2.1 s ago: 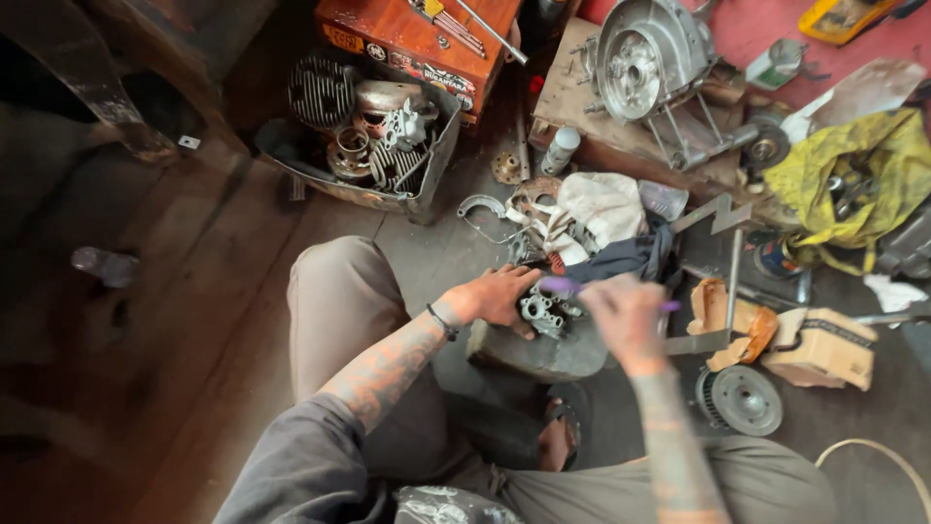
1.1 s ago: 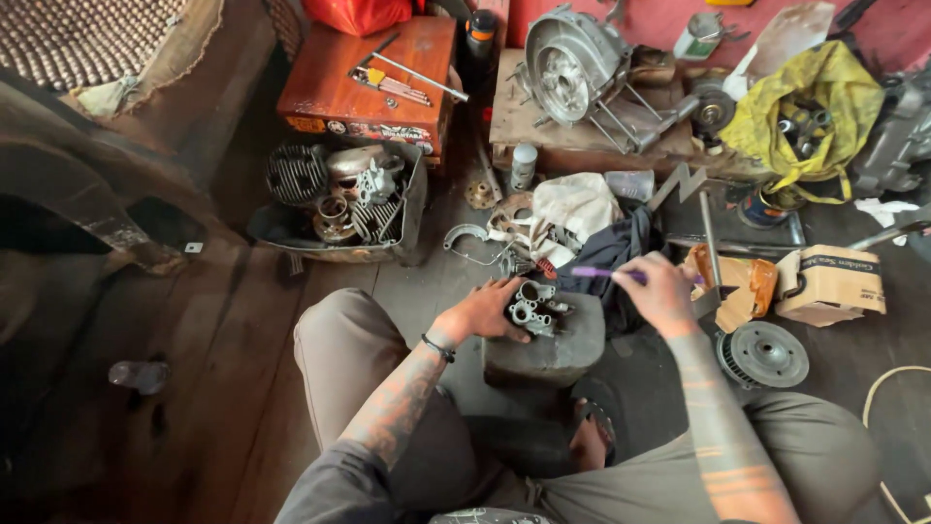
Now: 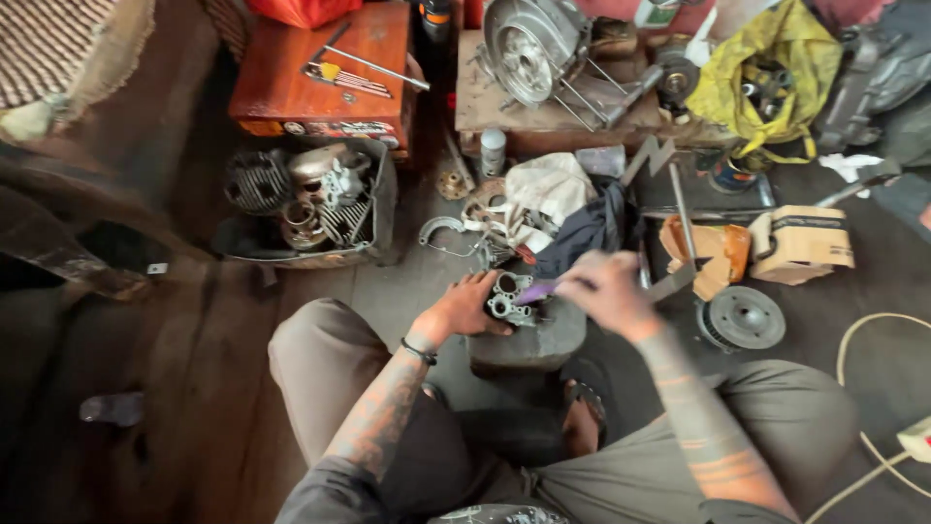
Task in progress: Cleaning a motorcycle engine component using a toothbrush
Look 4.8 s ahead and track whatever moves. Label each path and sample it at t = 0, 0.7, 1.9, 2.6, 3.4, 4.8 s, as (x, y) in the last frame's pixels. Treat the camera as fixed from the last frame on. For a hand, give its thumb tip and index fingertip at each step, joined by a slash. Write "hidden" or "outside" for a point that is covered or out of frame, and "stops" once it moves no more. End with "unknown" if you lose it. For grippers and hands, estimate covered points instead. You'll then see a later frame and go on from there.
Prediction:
purple toothbrush: (572, 281) (561, 303) (585, 274) (580, 284) (596, 269) (612, 261)
right hand: (556, 291)/(563, 287) (552, 306)/(558, 304) (569, 274)/(576, 277) (570, 290)/(572, 288) (589, 273)/(596, 269) (601, 265)/(608, 260)

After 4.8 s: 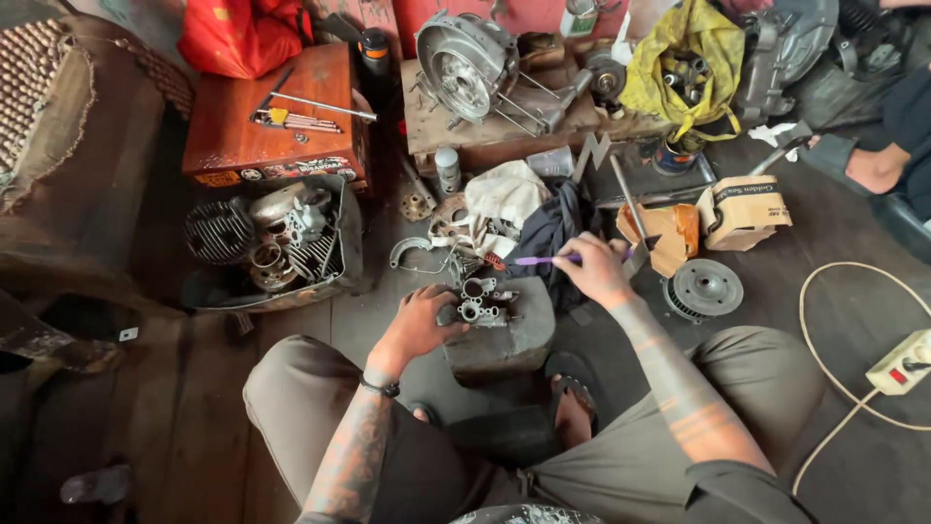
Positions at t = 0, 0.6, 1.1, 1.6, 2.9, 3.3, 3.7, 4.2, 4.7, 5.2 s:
purple toothbrush: (564, 259) (546, 275) (550, 268) (544, 282) (515, 305) (526, 291) (553, 264) (546, 276) (552, 260) (541, 270)
left hand: (468, 330)/(458, 306) (465, 328)/(456, 304) (470, 328)/(457, 307) (475, 334)/(452, 297) (475, 339)/(461, 283) (476, 335)/(461, 281) (483, 334)/(462, 281) (490, 343)/(474, 285) (487, 342)/(472, 287) (482, 350)/(469, 299)
right hand: (555, 265)/(560, 258) (535, 280)/(542, 279) (540, 274)/(548, 275) (532, 289)/(541, 288) (511, 309)/(519, 304) (521, 290)/(530, 289) (545, 269)/(557, 273) (533, 279)/(545, 283) (536, 263)/(548, 260) (523, 276)/(532, 274)

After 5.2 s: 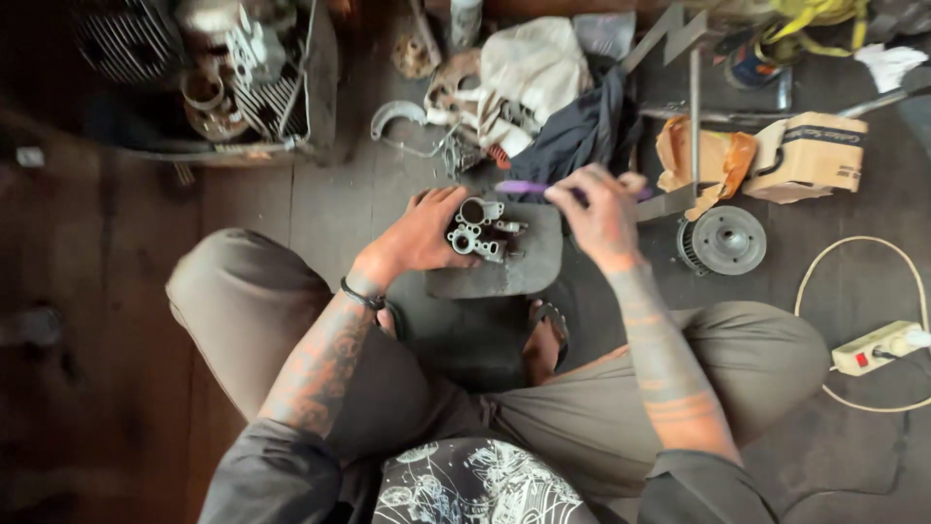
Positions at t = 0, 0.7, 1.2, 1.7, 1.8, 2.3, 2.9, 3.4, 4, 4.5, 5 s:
purple toothbrush: (570, 191) (535, 198) (544, 193) (554, 191) (539, 201) (550, 209) (551, 210) (561, 208) (545, 215) (543, 205) (548, 206)
left hand: (478, 270)/(471, 206) (476, 267)/(463, 198) (476, 264)/(466, 192) (469, 261)/(465, 192) (468, 259)/(466, 191) (470, 264)/(462, 187) (472, 263)/(466, 194) stops
right hand: (546, 194)/(558, 193) (515, 200)/(527, 200) (520, 195)/(529, 199) (534, 195)/(547, 193) (520, 208)/(532, 204) (534, 212)/(544, 214) (540, 217)/(553, 210) (547, 213)/(558, 211) (539, 223)/(545, 215) (548, 213)/(554, 212) (542, 220)/(549, 216)

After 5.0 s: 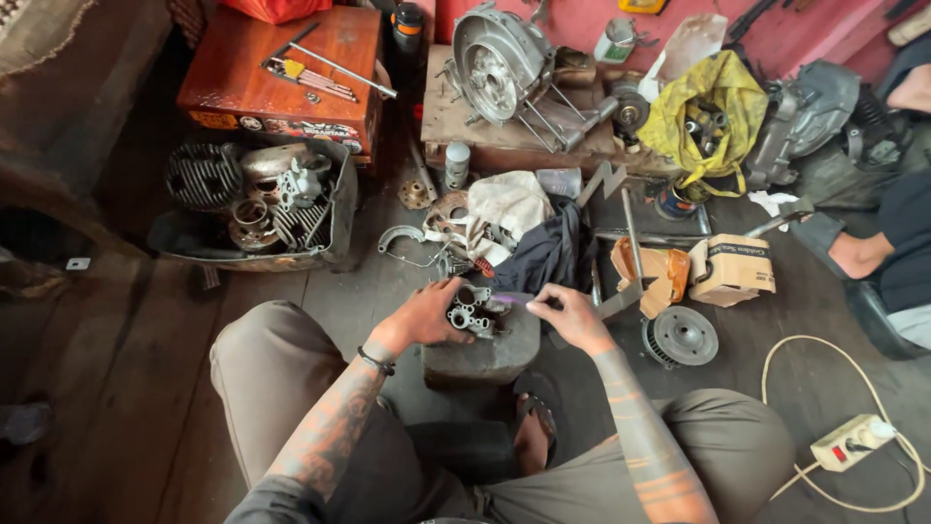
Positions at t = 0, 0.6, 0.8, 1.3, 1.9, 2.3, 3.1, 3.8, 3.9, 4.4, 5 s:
purple toothbrush: (537, 300) (537, 300) (536, 301) (532, 298) (538, 300) (535, 299) (535, 299) (537, 297) (537, 298) (536, 296) (601, 269)
right hand: (533, 311)/(538, 309) (533, 309)/(538, 305) (536, 312)/(541, 309) (538, 307)/(542, 305) (541, 307)/(546, 305) (537, 310)/(541, 307) (538, 309)/(542, 306) (535, 308)/(541, 304) (540, 307)/(544, 303) (536, 308)/(541, 302) (606, 272)/(614, 269)

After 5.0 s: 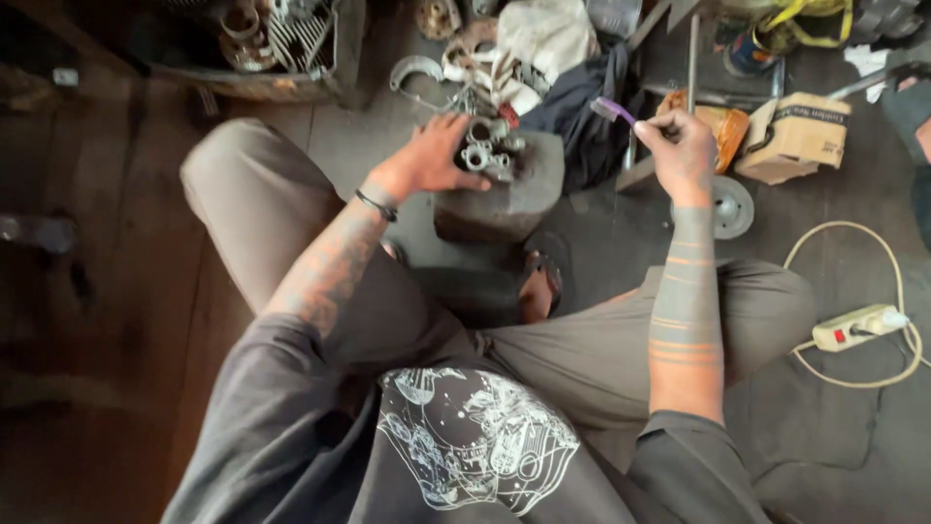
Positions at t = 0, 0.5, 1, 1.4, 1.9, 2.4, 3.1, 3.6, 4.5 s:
purple toothbrush: (633, 124) (654, 141) (778, 132) (765, 159) (560, 148) (584, 115) (571, 146) (564, 159) (570, 151)
silver metal carburetor: (489, 148) (500, 173) (500, 173) (500, 173) (500, 173) (482, 178) (477, 176) stops
left hand: (491, 191)/(470, 116) (466, 210)/(449, 145) (437, 185)/(445, 98) (435, 177)/(450, 127) (473, 223)/(483, 150) (463, 224)/(478, 181) (457, 215)/(484, 173) stops
right hand: (638, 128)/(647, 125) (660, 149)/(667, 150) (775, 155)/(777, 150) (770, 168)/(772, 156) (532, 165)/(542, 153) (560, 135)/(579, 130) (552, 165)/(559, 158) (548, 178)/(553, 171) (545, 171)/(549, 161)

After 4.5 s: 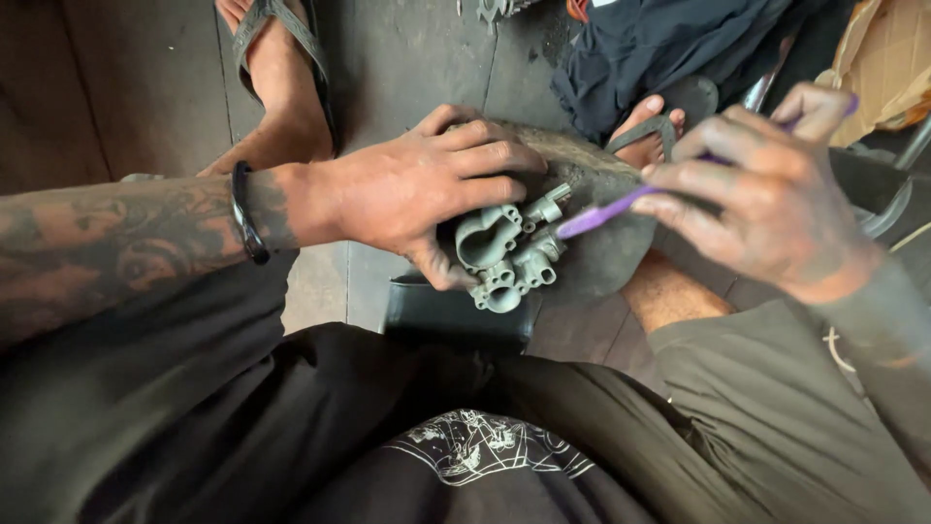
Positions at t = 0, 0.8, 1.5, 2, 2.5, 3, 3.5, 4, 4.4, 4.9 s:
purple toothbrush: (698, 172) (673, 162) (637, 187) (681, 170) (669, 192) (698, 168) (692, 151) (720, 151) (666, 196) (694, 145)
silver metal carburetor: (509, 249) (506, 248) (509, 250) (508, 239) (506, 238) (509, 236) (507, 236) (511, 238) (511, 215) (507, 216)
left hand: (466, 273)/(519, 194) (463, 270)/(512, 194) (463, 274)/(519, 193) (465, 281)/(507, 184) (458, 275)/(506, 182) (459, 274)/(504, 182) (460, 275)/(505, 183) (476, 301)/(500, 194) (457, 259)/(529, 179) (477, 274)/(537, 178)
right hand: (637, 203)/(648, 180) (642, 175)/(636, 176) (601, 208)/(596, 195) (654, 188)/(657, 183) (642, 209)/(637, 189) (677, 171)/(685, 164) (673, 151)/(684, 150) (697, 157)/(703, 151) (650, 205)/(652, 187) (664, 157)/(664, 137)

